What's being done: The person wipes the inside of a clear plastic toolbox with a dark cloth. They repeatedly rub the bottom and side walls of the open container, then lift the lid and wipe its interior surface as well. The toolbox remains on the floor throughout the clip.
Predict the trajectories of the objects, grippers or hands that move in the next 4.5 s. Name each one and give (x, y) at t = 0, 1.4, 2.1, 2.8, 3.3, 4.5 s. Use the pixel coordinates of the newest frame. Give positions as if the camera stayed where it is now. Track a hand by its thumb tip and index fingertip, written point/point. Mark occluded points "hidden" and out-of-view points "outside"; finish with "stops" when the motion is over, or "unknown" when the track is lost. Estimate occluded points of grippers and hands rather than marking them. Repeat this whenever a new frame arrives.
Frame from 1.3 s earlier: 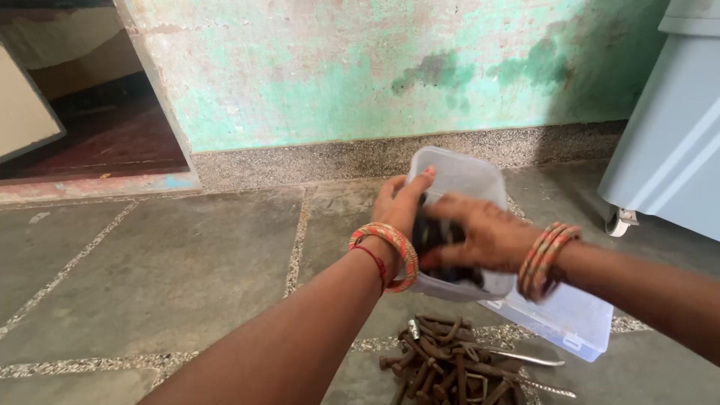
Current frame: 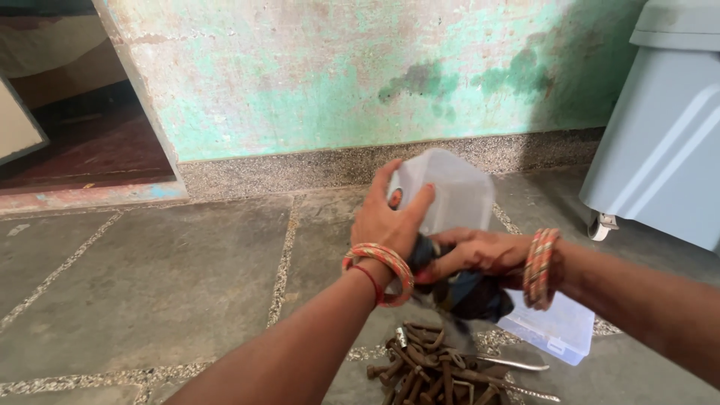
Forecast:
dark patterned cloth: (464, 290) (411, 236) (430, 228) (454, 295) (503, 264) outside
translucent plastic tub: (441, 208) (424, 249) (440, 249) (417, 223) (463, 270) outside
left hand: (429, 193)/(398, 165) (384, 191)/(375, 205) (413, 204)/(389, 202) (408, 211)/(374, 176) (441, 231)/(415, 243) (659, 364)/(619, 383)
right hand: (435, 274)/(424, 274) (411, 255)/(405, 203) (439, 277)/(415, 228) (452, 276)/(423, 267) (511, 247)/(499, 242) outside/(681, 402)

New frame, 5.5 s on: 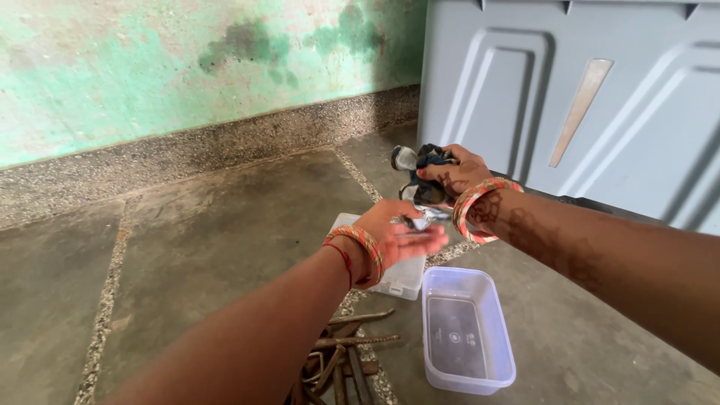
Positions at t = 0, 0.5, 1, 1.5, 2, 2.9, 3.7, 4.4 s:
dark patterned cloth: (423, 180) (403, 234) (392, 240) (388, 241) (376, 224) (299, 164) (262, 203) (251, 352)
clear hinged plastic toolbox: (382, 261) (382, 261) (382, 261) (368, 248) (361, 249) (277, 256) (232, 331) (234, 325)
left hand: (418, 212)/(432, 221) (356, 230)/(369, 223) (327, 255)/(317, 238) (344, 261)/(323, 260) (334, 240)/(333, 244) (240, 240)/(207, 227) (177, 317)/(190, 329) (197, 360)/(189, 341)
right hand: (418, 172)/(426, 158) (380, 211)/(393, 215) (387, 226)/(394, 219) (387, 252)/(378, 240) (369, 235)/(366, 222) (302, 168)/(293, 158) (258, 231)/(265, 197) (264, 392)/(249, 344)

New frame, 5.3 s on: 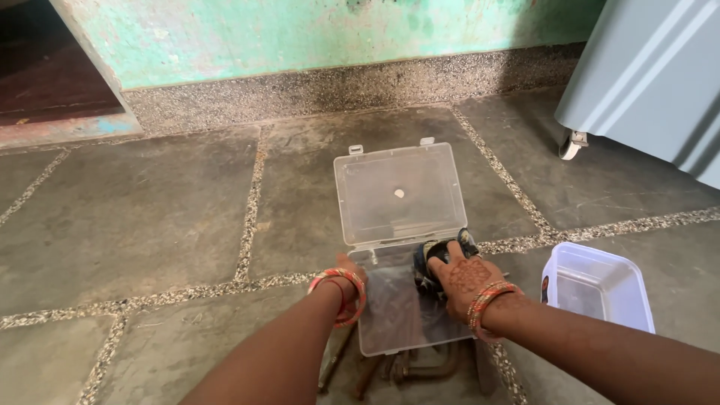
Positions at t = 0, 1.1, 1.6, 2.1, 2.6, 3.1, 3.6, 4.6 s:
dark patterned cloth: (436, 261) (403, 275) (435, 259) (422, 277) (394, 267) (402, 248) (385, 265) (399, 244)
clear hinged plastic toolbox: (407, 245) (409, 236) (407, 233) (410, 233) (407, 229) (431, 221) (425, 229) (426, 219)
left hand: (359, 275)/(350, 268) (356, 261)/(343, 248) (360, 260)/(349, 266) (354, 282)/(344, 270) (359, 261)/(349, 265) (376, 260)/(370, 260) (361, 257)/(362, 262) (364, 255)/(363, 263)
right hand: (453, 302)/(437, 267) (417, 330)/(390, 288) (427, 297)/(426, 244) (425, 312)/(416, 290) (412, 313)/(386, 280) (398, 287)/(390, 253) (390, 312)/(372, 284) (404, 280)/(392, 254)

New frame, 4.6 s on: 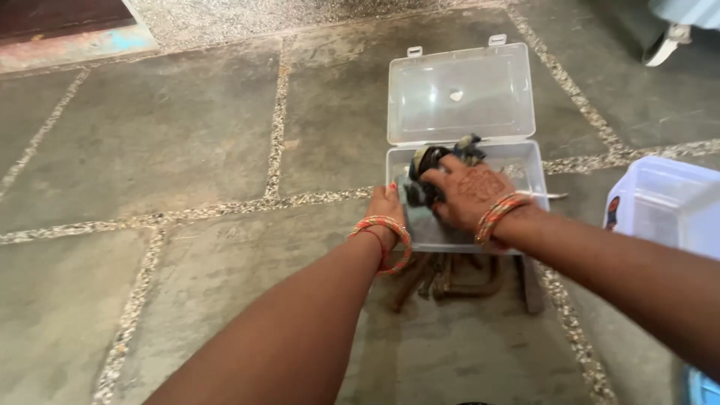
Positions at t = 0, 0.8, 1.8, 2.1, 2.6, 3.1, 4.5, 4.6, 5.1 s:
dark patterned cloth: (433, 169) (413, 201) (442, 148) (454, 134) (449, 126) (449, 123) (470, 114) (474, 116) (476, 127)
clear hinged plastic toolbox: (462, 144) (457, 153) (465, 110) (496, 109) (485, 103) (485, 100) (506, 94) (509, 95) (513, 106)
pile of rusty bolts and tools: (456, 270) (456, 270) (456, 270) (456, 270) (474, 240) (479, 242) (523, 242) (528, 243) (552, 250)
left hand: (391, 185)/(389, 194) (389, 228)/(375, 203) (405, 154)/(395, 165) (379, 193)/(354, 180) (440, 227)/(386, 192) (464, 241)/(420, 214) (485, 220)/(447, 196) (489, 225)/(455, 200) (500, 221)/(492, 194)
right hand: (439, 209)/(425, 180) (434, 244)/(412, 220) (451, 210)/(420, 165) (457, 190)/(435, 150) (458, 183)/(433, 149) (456, 181)/(434, 146) (475, 168)/(454, 134) (477, 167)/(458, 133) (480, 180)/(463, 147)

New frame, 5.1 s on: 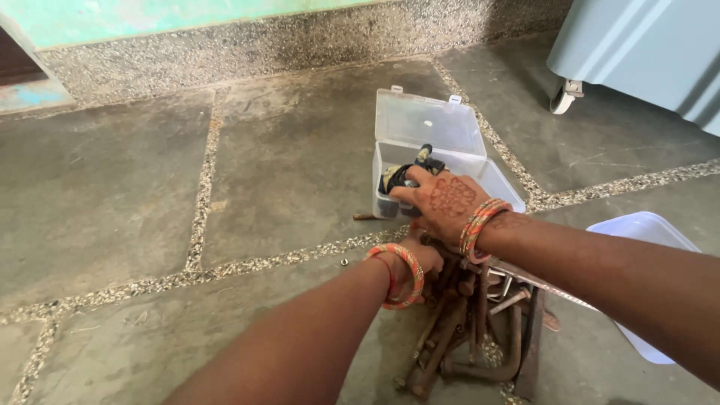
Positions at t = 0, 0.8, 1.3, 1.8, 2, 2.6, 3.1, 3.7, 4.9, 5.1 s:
dark patterned cloth: (405, 175) (396, 186) (301, 281) (280, 319) (300, 313) (304, 275) (337, 252) (309, 247) (281, 267) (308, 246)
clear hinged plastic toolbox: (436, 155) (421, 160) (320, 231) (319, 241) (316, 244) (319, 229) (318, 230) (321, 223) stops
pile of rusty bolts and tools: (472, 309) (449, 285) stops
left hand: (438, 264)/(431, 235) (393, 248)/(397, 252) (279, 243)/(262, 255) (265, 304)/(251, 299) (250, 300)/(247, 294) (259, 285)/(256, 283) (260, 286)/(248, 273) (264, 291)/(256, 268) (270, 301)/(253, 272) (261, 286)/(255, 270)
right hand: (413, 227)/(395, 195) (409, 235)/(383, 207) (338, 314)/(304, 311) (311, 342)/(272, 330) (337, 333)/(299, 323) (326, 318)/(296, 288) (337, 285)/(332, 251) (316, 278)/(299, 261) (309, 299)/(273, 292) (333, 274)/(304, 258)

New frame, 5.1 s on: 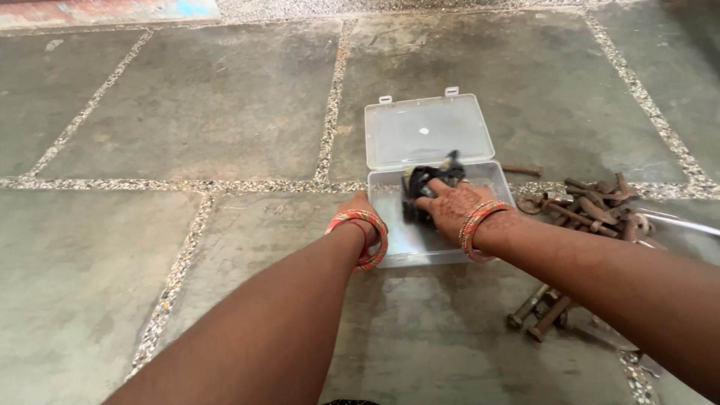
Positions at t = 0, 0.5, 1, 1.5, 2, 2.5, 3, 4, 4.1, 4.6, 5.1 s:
dark patterned cloth: (428, 188) (458, 255) (452, 195) (428, 215) (424, 238) (433, 213) (459, 197) (453, 218) (440, 228) (430, 197) (486, 235)
clear hinged plastic toolbox: (433, 171) (442, 176) (433, 182) (437, 177) (436, 186) (434, 174) stops
left hand: (372, 218)/(366, 203) (376, 223)/(368, 207) (377, 224)/(371, 188) (404, 239)/(393, 173) (417, 281)/(415, 181) (433, 274)/(410, 172) (436, 274)/(411, 170) (433, 280)/(408, 170) (434, 279)/(408, 169) (435, 277)/(409, 172) (437, 275)/(405, 169)
right hand: (448, 218)/(419, 200) (450, 256)/(448, 248) (457, 233)/(440, 189) (450, 244)/(423, 219) (435, 247)/(418, 203) (439, 242)/(431, 214) (467, 230)/(468, 185) (458, 244)/(457, 212) (451, 253)/(440, 226) (454, 237)/(425, 203) (485, 235)/(491, 220)

